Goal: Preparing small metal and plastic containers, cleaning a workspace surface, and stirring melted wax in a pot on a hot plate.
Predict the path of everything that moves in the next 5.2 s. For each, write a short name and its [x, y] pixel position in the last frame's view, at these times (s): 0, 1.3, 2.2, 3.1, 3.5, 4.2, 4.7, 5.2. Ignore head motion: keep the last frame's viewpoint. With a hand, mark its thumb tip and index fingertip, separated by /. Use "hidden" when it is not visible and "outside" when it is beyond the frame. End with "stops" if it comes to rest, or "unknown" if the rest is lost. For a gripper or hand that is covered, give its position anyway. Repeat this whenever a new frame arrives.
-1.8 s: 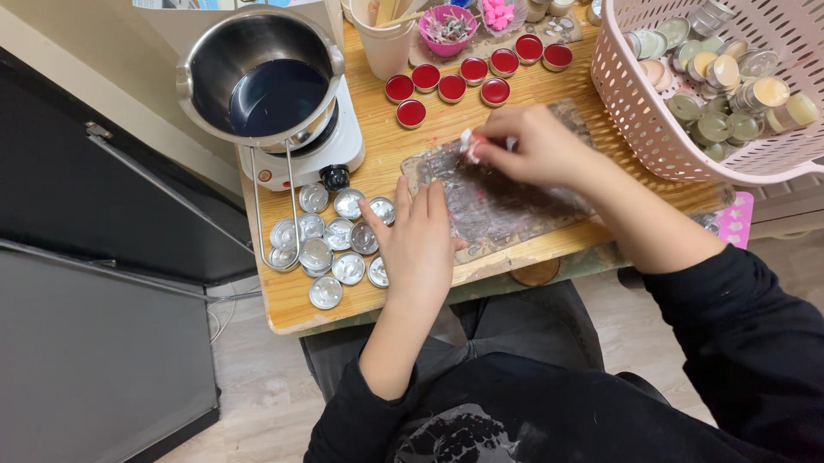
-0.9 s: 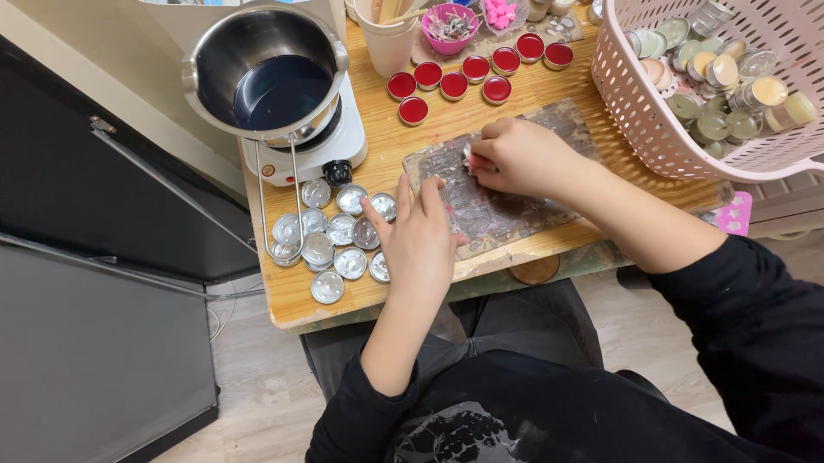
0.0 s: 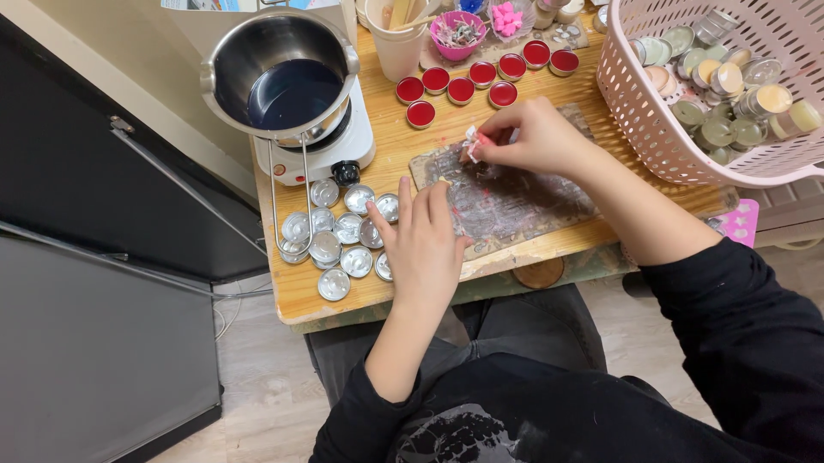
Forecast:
crumpled stained tissue: [475, 144] [443, 167] [448, 192] [479, 146] [452, 167] [476, 167] [497, 138] outside
right hand: [480, 151]/[479, 141] [456, 181]/[454, 170] [471, 201]/[447, 189] [483, 154]/[483, 141] [458, 174]/[457, 166] [479, 172]/[481, 167] [507, 140]/[496, 140] outside

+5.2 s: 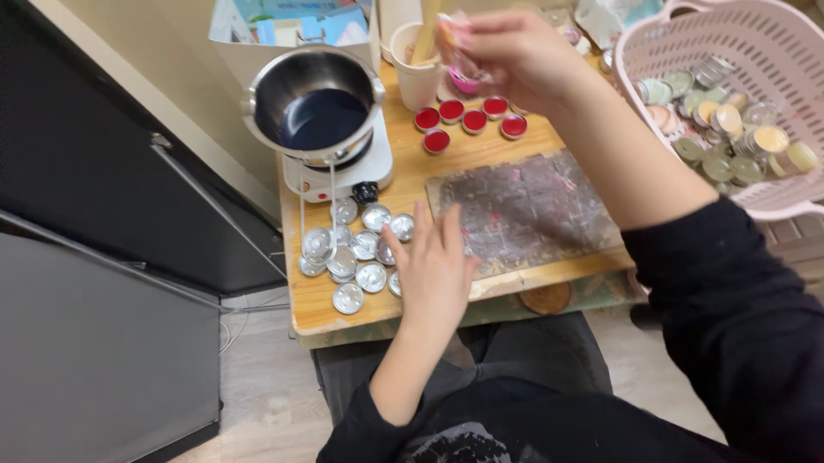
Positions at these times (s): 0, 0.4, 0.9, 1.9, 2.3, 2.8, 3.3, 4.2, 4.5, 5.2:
crumpled stained tissue: [453, 36] outside hidden hidden hidden hidden hidden hidden hidden hidden
empty metal tealight cup: [402, 228] [402, 228] [402, 228] [402, 228] [402, 228] [418, 216] [429, 228] [466, 185] [472, 183] [475, 183]
empty metal tealight cup: [386, 252] [386, 252] [386, 252] [386, 252] [386, 252] [386, 252] [386, 252] [404, 236] [407, 233] [412, 230]
left hand: [477, 262]/[453, 207] [491, 281]/[471, 226] [465, 272]/[440, 227] [442, 257]/[416, 216] [435, 262]/[402, 212] [415, 253]/[385, 220] [417, 256]/[389, 229] [424, 238]/[386, 227] [422, 238]/[391, 223] [429, 234]/[405, 217]
right hand: [458, 38]/[439, 33] outside [331, 13]/[329, 4] [519, 223]/[515, 208] [519, 238]/[514, 225] [424, 236]/[416, 195] [426, 254]/[420, 217] [468, 209]/[468, 169] [468, 203]/[474, 171] [451, 281]/[449, 229]

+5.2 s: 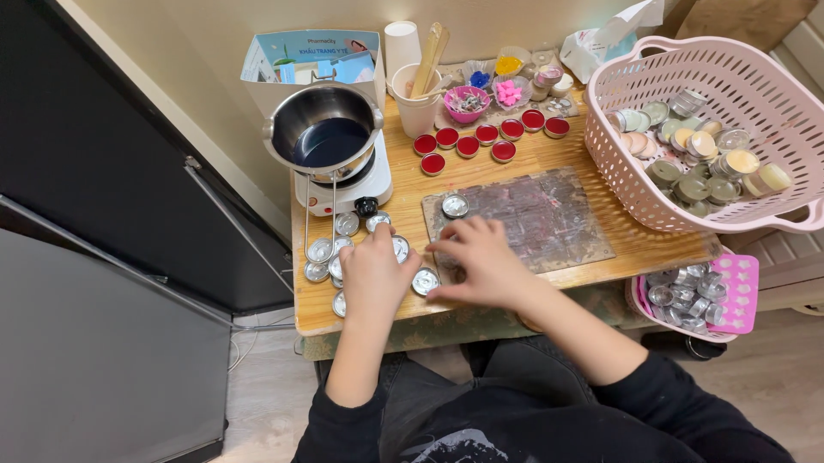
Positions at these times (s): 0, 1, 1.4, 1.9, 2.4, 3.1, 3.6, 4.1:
empty metal tealight cup: [398, 248] [480, 204] stops
empty metal tealight cup: [425, 280] [506, 198] stops
empty metal tealight cup: [379, 223] [379, 223] [379, 223] [378, 227] [423, 231] [537, 193] [533, 191] [526, 190]
empty metal tealight cup: hidden [378, 250] [378, 250] [375, 251] [401, 256] [471, 233] [460, 231] [460, 231]
left hand: [413, 252]/[391, 236] [489, 218]/[478, 178] [486, 232]/[466, 187] [394, 265]/[363, 247] [414, 271]/[391, 245] [475, 251]/[464, 218] [456, 264]/[432, 224] [341, 285]/[343, 272]
right hand: [431, 295]/[430, 247] [507, 218]/[511, 187] [503, 221]/[509, 179] [405, 249]/[390, 231] [437, 249]/[434, 241] [545, 209]/[543, 202] [538, 212]/[537, 195] [396, 305]/[378, 290]

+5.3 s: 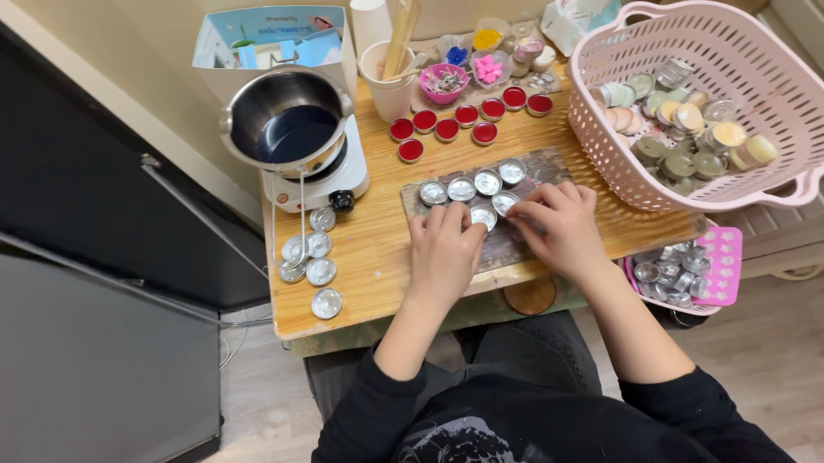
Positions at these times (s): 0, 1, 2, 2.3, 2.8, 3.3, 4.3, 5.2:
empty metal tealight cup: [505, 203] [481, 210] stops
empty metal tealight cup: [482, 219] [455, 218] stops
empty metal tealight cup: [322, 217] [322, 217] [351, 232] [452, 205] [536, 167] [533, 165] [522, 166] [522, 166]
empty metal tealight cup: [295, 250] [295, 250] [326, 247] [399, 232] [527, 201] [523, 201] [512, 202] [512, 202]
empty metal tealight cup: [317, 244] [317, 244] [317, 244] [317, 244] [317, 244] [317, 244] [337, 265] [548, 188]
empty metal tealight cup: [326, 304] [326, 304] [326, 304] [326, 304] [326, 304] [326, 304] [313, 316] [473, 251]
left hand: [480, 235]/[478, 232] [376, 247]/[363, 235] [338, 260]/[332, 256] [412, 249]/[406, 243] [516, 221]/[518, 221] [506, 227]/[511, 218] [339, 316]/[315, 306] [477, 265]/[473, 263]
right hand: [515, 221]/[513, 214] [453, 242]/[449, 227] [360, 250]/[362, 244] [458, 229]/[452, 218] [540, 184]/[540, 174] [534, 186]/[537, 170] [352, 277]/[351, 267] [553, 203]/[552, 197]

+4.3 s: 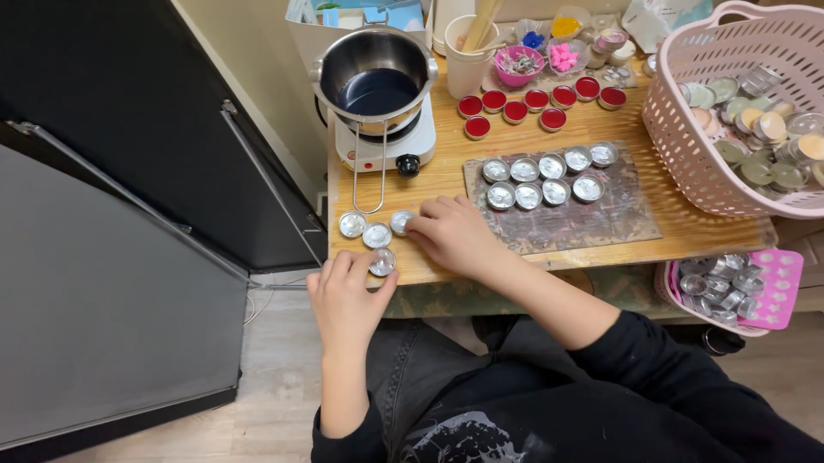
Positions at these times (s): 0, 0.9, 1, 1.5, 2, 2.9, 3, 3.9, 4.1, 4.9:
empty metal tealight cup: [403, 223] [614, 182] [612, 182] [603, 186] stops
empty metal tealight cup: [381, 262] [535, 224] [530, 225] [517, 228] stops
empty metal tealight cup: [376, 235] [376, 235] [376, 235] [376, 235] [374, 235] [594, 214] [593, 215] [571, 218] stops
empty metal tealight cup: [352, 224] [352, 224] [352, 224] [349, 223] [347, 223] [565, 220] [563, 219] [542, 224] stops
left hand: [396, 272]/[375, 258] [538, 245]/[535, 241] [532, 243]/[531, 241] [387, 227]/[377, 207] [350, 241]/[350, 232] [559, 240]/[569, 232] [558, 237]/[567, 230] [490, 253]/[449, 194] [475, 251]/[434, 197] [366, 218]/[387, 205]
right hand: [412, 237]/[412, 228] [622, 197]/[621, 191] [620, 200]/[622, 186] [527, 249]/[526, 229] [401, 257]/[385, 241] [601, 235]/[602, 222] [600, 237]/[598, 223] [584, 239]/[609, 197] [602, 218]/[619, 188] [517, 36]/[526, 35]

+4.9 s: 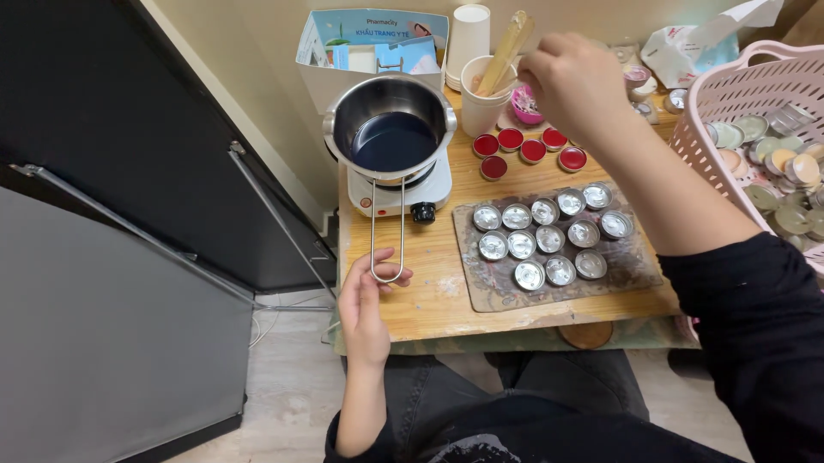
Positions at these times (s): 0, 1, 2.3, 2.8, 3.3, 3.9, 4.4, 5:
wooden stirring stick: [505, 80] [380, 141] [399, 119] [390, 129] [389, 126] [408, 136] [407, 144] [402, 155]
left hand: [367, 271]/[389, 253] [370, 236]/[416, 223] [376, 234]/[416, 221] [366, 213]/[415, 211] [390, 238]/[403, 241] [393, 238]/[405, 243] [388, 238]/[402, 235] [357, 328]/[367, 311]
right hand: [525, 75]/[534, 74] [402, 130]/[402, 128] [418, 112]/[422, 107] [416, 120]/[418, 118] [415, 123]/[416, 117] [437, 131]/[436, 128] [435, 141]/[433, 137] [435, 145]/[437, 145]

